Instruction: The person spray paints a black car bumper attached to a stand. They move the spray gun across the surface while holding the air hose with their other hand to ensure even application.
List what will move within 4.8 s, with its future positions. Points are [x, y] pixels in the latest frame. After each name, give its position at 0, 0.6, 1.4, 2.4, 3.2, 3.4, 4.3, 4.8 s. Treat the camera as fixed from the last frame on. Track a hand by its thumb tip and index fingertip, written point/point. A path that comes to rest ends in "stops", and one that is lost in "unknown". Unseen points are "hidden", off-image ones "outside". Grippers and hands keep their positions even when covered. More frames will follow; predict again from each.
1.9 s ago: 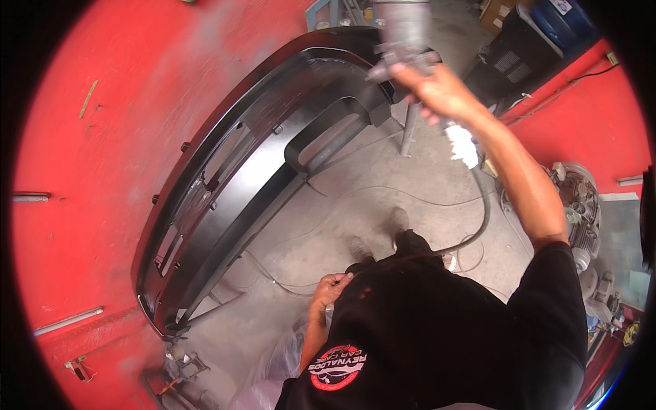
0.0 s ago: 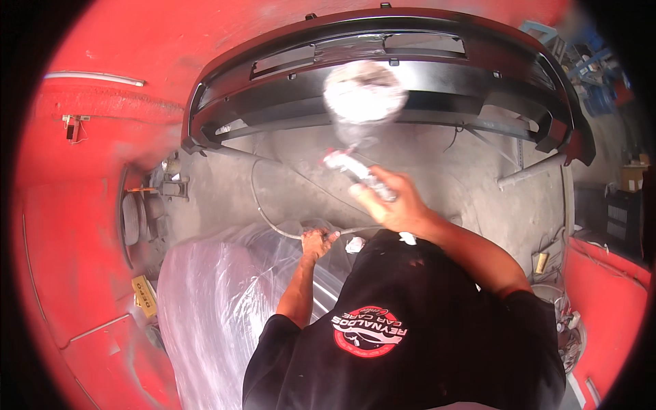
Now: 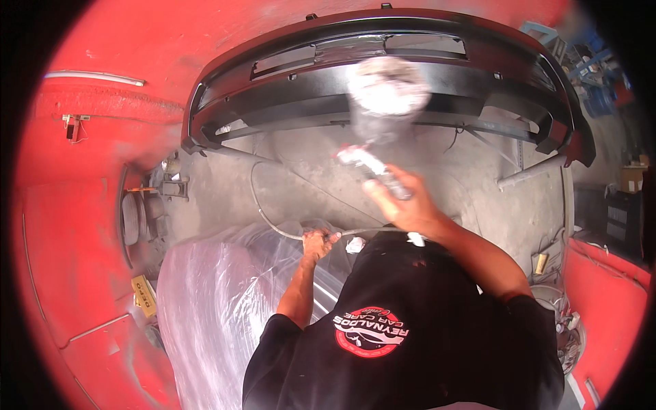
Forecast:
silver spray gun with paint cup: [379, 141] [588, 207] [354, 90] [600, 225] [611, 206] [616, 191] [626, 173] [611, 113]
gray air hose: [357, 230] [393, 228] [387, 235] [480, 266] [516, 255] [523, 257] [536, 242] [528, 239]
left hand: [341, 237]/[329, 235] [371, 229]/[361, 227] [355, 247]/[345, 247] [434, 277]/[422, 271] [483, 263]/[465, 262] [495, 273]/[479, 275] [514, 252]/[502, 258] [508, 252]/[492, 258]
right hand: [373, 187]/[375, 177] [576, 199]/[561, 203] [350, 117]/[343, 106] [590, 232]/[582, 234] [605, 204]/[597, 209] [614, 193]/[605, 199] [623, 173]/[616, 182] [619, 124]/[608, 135]

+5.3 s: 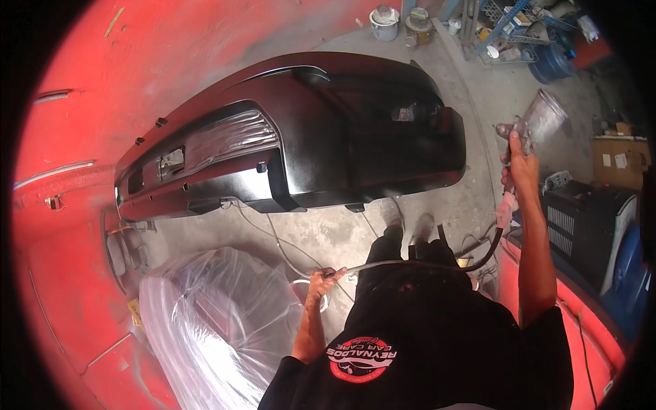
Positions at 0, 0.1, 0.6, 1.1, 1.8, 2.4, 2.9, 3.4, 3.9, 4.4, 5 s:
silver spray gun with paint cup: [527, 130] [508, 109] [288, 30] [482, 48] [522, 80] [530, 116] [540, 157] [520, 190] [520, 118] [445, 147] [478, 50]
gray air hose: [415, 263] [414, 262] [417, 258] [466, 252] [493, 264] [491, 272] [485, 273] [469, 273] [458, 265] [457, 247] [520, 192]
left hand: [343, 271]/[335, 276] [343, 269]/[336, 275] [346, 285]/[341, 291] [368, 284]/[360, 294] [426, 281]/[410, 294] [429, 279]/[415, 294] [427, 279]/[413, 287] [421, 286]/[408, 296] [412, 291]/[403, 300] [417, 277]/[411, 288] [486, 244]/[479, 260]
right hand: [510, 131]/[502, 143] [493, 114]/[486, 129] [285, 5]/[281, 36] [471, 46]/[468, 64] [534, 84]/[522, 103] [529, 122]/[523, 135] [550, 172]/[540, 181] [534, 215]/[524, 217] [510, 143]/[499, 145] [469, 184]/[437, 158] [490, 55]/[491, 75]

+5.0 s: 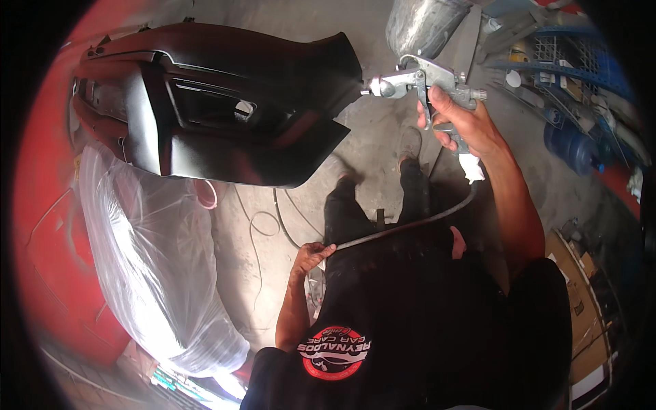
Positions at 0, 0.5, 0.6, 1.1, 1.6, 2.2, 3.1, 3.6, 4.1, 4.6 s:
silver spray gun with paint cup: [422, 70] [403, 95] [390, 88] [401, 93] [427, 86] [434, 65] outside [249, 97] hidden [247, 70]
gray air hose: [410, 225] [418, 240] [414, 240] [413, 236] [413, 237] [411, 231] [431, 163] [454, 93] [446, 62] [445, 48]
left hand: [335, 248]/[325, 255] [350, 246]/[334, 251] [349, 247]/[332, 251] [351, 246]/[331, 252] [350, 244]/[331, 250] [352, 243]/[334, 251] [361, 197]/[357, 209] [430, 160]/[430, 179] [444, 165]/[454, 176] [454, 130]/[465, 142]
right hand: [428, 88]/[421, 110] [403, 108]/[407, 125] [403, 102]/[403, 123] [405, 105]/[406, 126] [425, 99]/[426, 120] [422, 75]/[420, 91] outside/[320, 2] [278, 85]/[296, 78] unknown

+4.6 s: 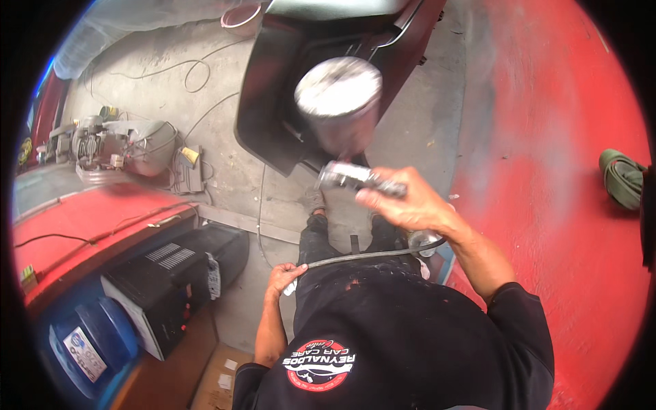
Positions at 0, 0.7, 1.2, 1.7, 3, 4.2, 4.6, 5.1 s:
silver spray gun with paint cup: [348, 154] [547, 104] [472, 132] [523, 89] [495, 126] [521, 96] [508, 56] [521, 27]
gray air hose: [369, 255] [425, 237] [435, 246] [436, 225] [440, 240] [418, 207] [428, 187] [438, 164]
left hand: [305, 266]/[298, 276] [353, 274]/[346, 284] [369, 271]/[358, 279] [373, 271]/[360, 278] [377, 262]/[360, 263] [355, 241]/[344, 237] [366, 208]/[366, 211] [395, 200]/[387, 201]
right hand: [362, 195]/[363, 187] [529, 108]/[511, 120] [471, 170]/[469, 170] [502, 104]/[493, 115] [477, 157]/[477, 155] [513, 124]/[503, 134] [508, 74]/[501, 86] [518, 37]/[511, 44]

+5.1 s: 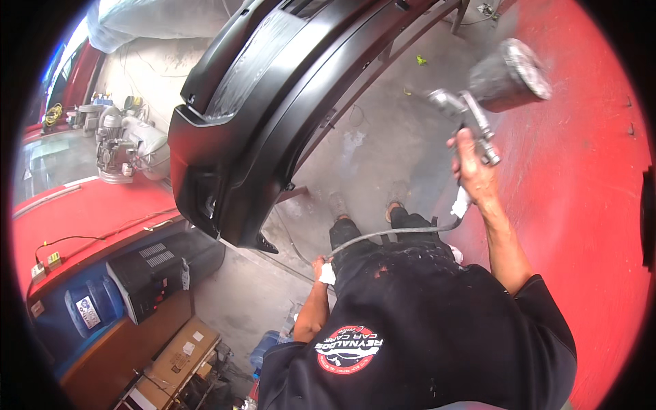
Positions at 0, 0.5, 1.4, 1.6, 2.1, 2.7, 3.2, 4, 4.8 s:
silver spray gun with paint cup: [480, 105] [415, 95] [370, 71] [265, 129] hidden [191, 56] outside hidden outside
gray air hose: [390, 232] [389, 235] [416, 227] [412, 219] [462, 171] [423, 172] [472, 110] [523, 66] [501, 117]
left hand: [331, 259]/[324, 258] [322, 258]/[327, 259] [364, 247]/[353, 255] [371, 243]/[356, 249] [378, 227]/[365, 230] [360, 211]/[351, 219] [390, 158]/[376, 171] [461, 74]/[449, 97] [441, 133]/[432, 141]
right hand: [458, 130]/[451, 137] [424, 130]/[419, 131] [390, 122]/[375, 116] [323, 169]/[327, 157] outside [190, 71]/[230, 75] outside unknown

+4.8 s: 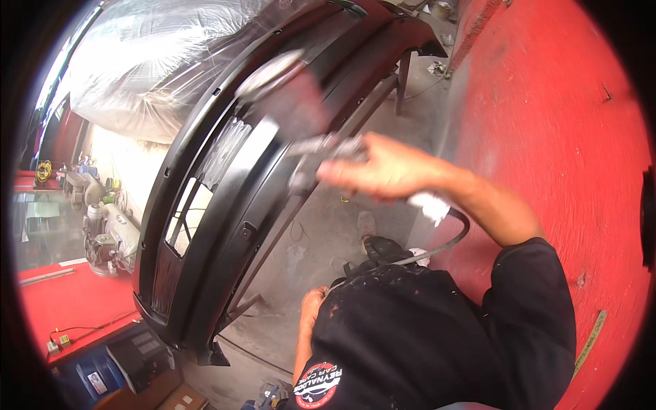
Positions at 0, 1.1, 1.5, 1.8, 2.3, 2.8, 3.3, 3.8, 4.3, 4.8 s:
silver spray gun with paint cup: [308, 137] [320, 235] [288, 241] [284, 241] [206, 336] [396, 78] [477, 62] [423, 1] [438, 9] outside
gray air hose: [410, 259] [355, 281] [353, 281] [342, 283] [332, 293] [394, 234] [425, 193] [424, 161] [439, 131] [434, 117]
left hand: [336, 296]/[330, 299] [318, 314]/[315, 324] [324, 316]/[321, 319] [324, 311]/[321, 314] [322, 331]/[324, 336] [322, 287]/[326, 295] [345, 221]/[345, 231] [351, 183]/[354, 197] [366, 154]/[371, 166] [383, 131]/[389, 145]
right hand: [326, 172]/[329, 167] [334, 273]/[340, 265] [306, 278]/[315, 273] [296, 274]/[308, 268] [231, 358]/[242, 342] [395, 98]/[393, 119] [461, 62]/[460, 76] [439, 6]/[433, 27] [425, 10]/[433, 26] outside

